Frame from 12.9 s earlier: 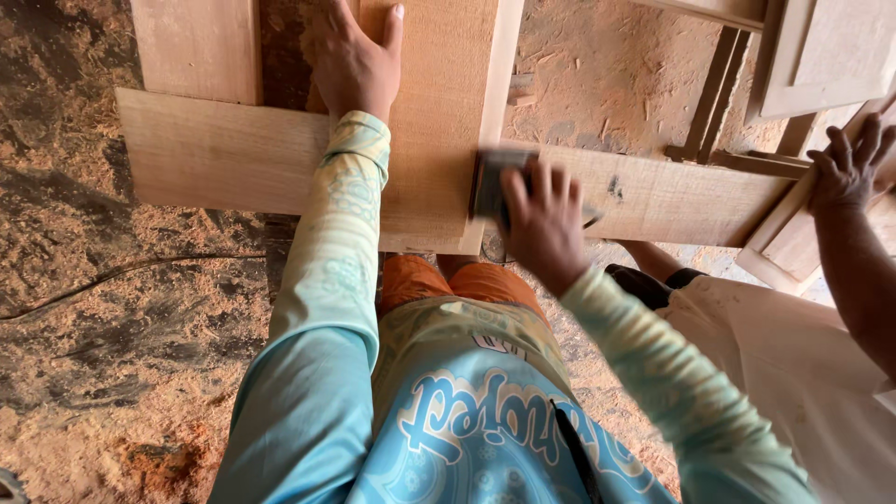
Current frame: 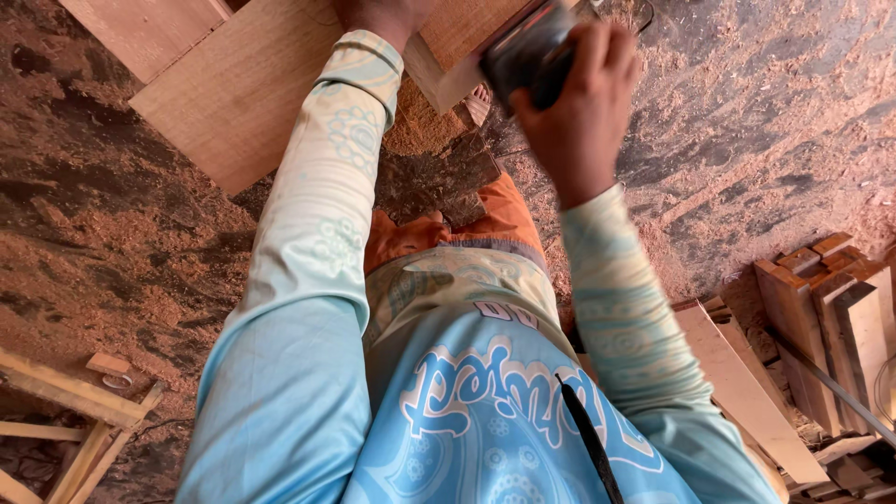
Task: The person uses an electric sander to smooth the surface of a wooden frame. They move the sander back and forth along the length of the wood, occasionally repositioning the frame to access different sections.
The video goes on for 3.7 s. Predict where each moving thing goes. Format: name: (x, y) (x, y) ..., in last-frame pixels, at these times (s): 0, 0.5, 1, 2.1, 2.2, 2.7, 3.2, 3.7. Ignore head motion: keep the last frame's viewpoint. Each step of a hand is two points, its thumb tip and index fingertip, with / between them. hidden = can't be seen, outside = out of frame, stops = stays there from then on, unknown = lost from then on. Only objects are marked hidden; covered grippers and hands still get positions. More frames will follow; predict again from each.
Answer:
dark electric palm sander: (532, 59) (587, 33) (568, 69) (615, 185) (610, 191) (592, 216) (586, 136) (589, 56)
long beveled wooden panel: hidden hidden hidden (345, 154) (305, 191) (179, 148) (175, 108) (228, 101)
right hand: (537, 91)/(578, 29) (590, 65)/(639, 1) (564, 105)/(605, 49) (621, 203)/(665, 159) (616, 214)/(660, 171) (598, 238)/(639, 189) (594, 161)/(607, 110) (600, 85)/(600, 37)

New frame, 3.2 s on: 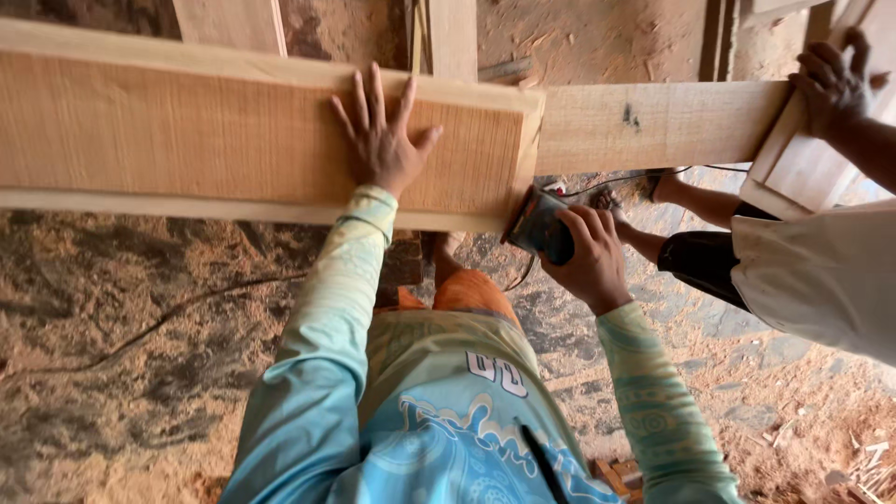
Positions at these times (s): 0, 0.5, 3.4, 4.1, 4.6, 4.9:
dark electric palm sander: (543, 227) (550, 176) hidden (544, 76) (547, 55) (540, 122)
long beveled wooden panel: (231, 133) (277, 139) hidden (250, 96) (211, 80) (221, 88)
right hand: (547, 248)/(559, 209) (555, 197)/(558, 164) unknown

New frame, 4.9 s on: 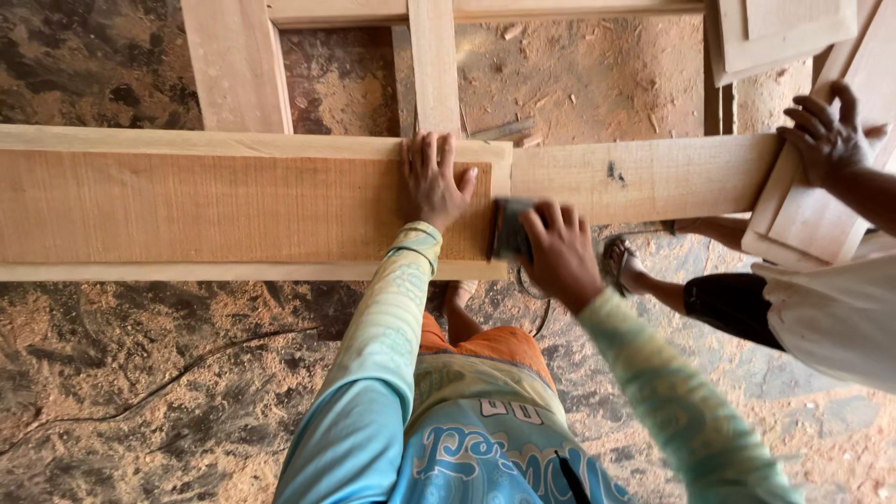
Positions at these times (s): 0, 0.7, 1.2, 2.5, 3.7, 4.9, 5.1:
dark electric palm sander: (518, 231) (522, 250) (522, 268) (522, 272) (525, 236) (536, 176) (538, 196)
long beveled wooden panel: (231, 204) (236, 216) (239, 225) (242, 229) (251, 233) (251, 226) (253, 222)
left hand: (474, 166)/(450, 130) (480, 178)/(455, 140) (479, 185)/(454, 149) (478, 184)/(451, 146) (478, 186)/(451, 149) (485, 187)/(460, 155) (486, 189)/(461, 154)
right hand: (508, 250)/(521, 207) (522, 271)/(530, 228) (521, 292)/(528, 253) (518, 292)/(523, 255) (522, 262)/(528, 223) (540, 206)/(547, 159) (536, 224)/(544, 177)

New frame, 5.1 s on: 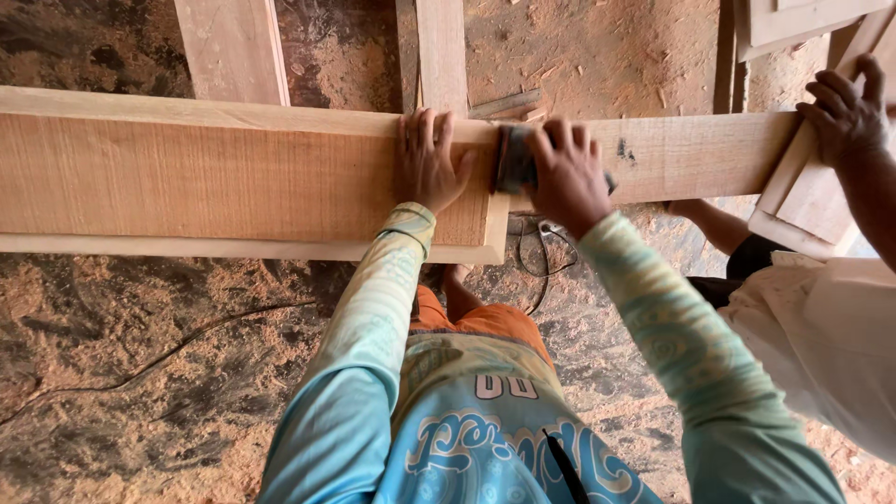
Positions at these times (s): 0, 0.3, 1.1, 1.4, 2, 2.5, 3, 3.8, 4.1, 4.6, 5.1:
dark electric palm sander: (524, 160) (508, 242) (525, 155) (520, 205) (500, 256) (504, 200) (505, 219) (504, 191) (511, 141) (509, 224) (509, 234)
long beveled wooden panel: (227, 178) (226, 184) (228, 182) (238, 185) (247, 181) (249, 187) (251, 189) (249, 189) (242, 186) (251, 192) (242, 189)
right hand: (520, 189)/(530, 139) (505, 268)/(514, 230) (534, 182)/(540, 139) (519, 231)/(530, 192) (497, 281)/(500, 248) (509, 225)/(509, 193) (503, 244)/(511, 207) (510, 214)/(507, 180) (518, 166)/(516, 121) (506, 255)/(521, 217) (510, 262)/(514, 225)

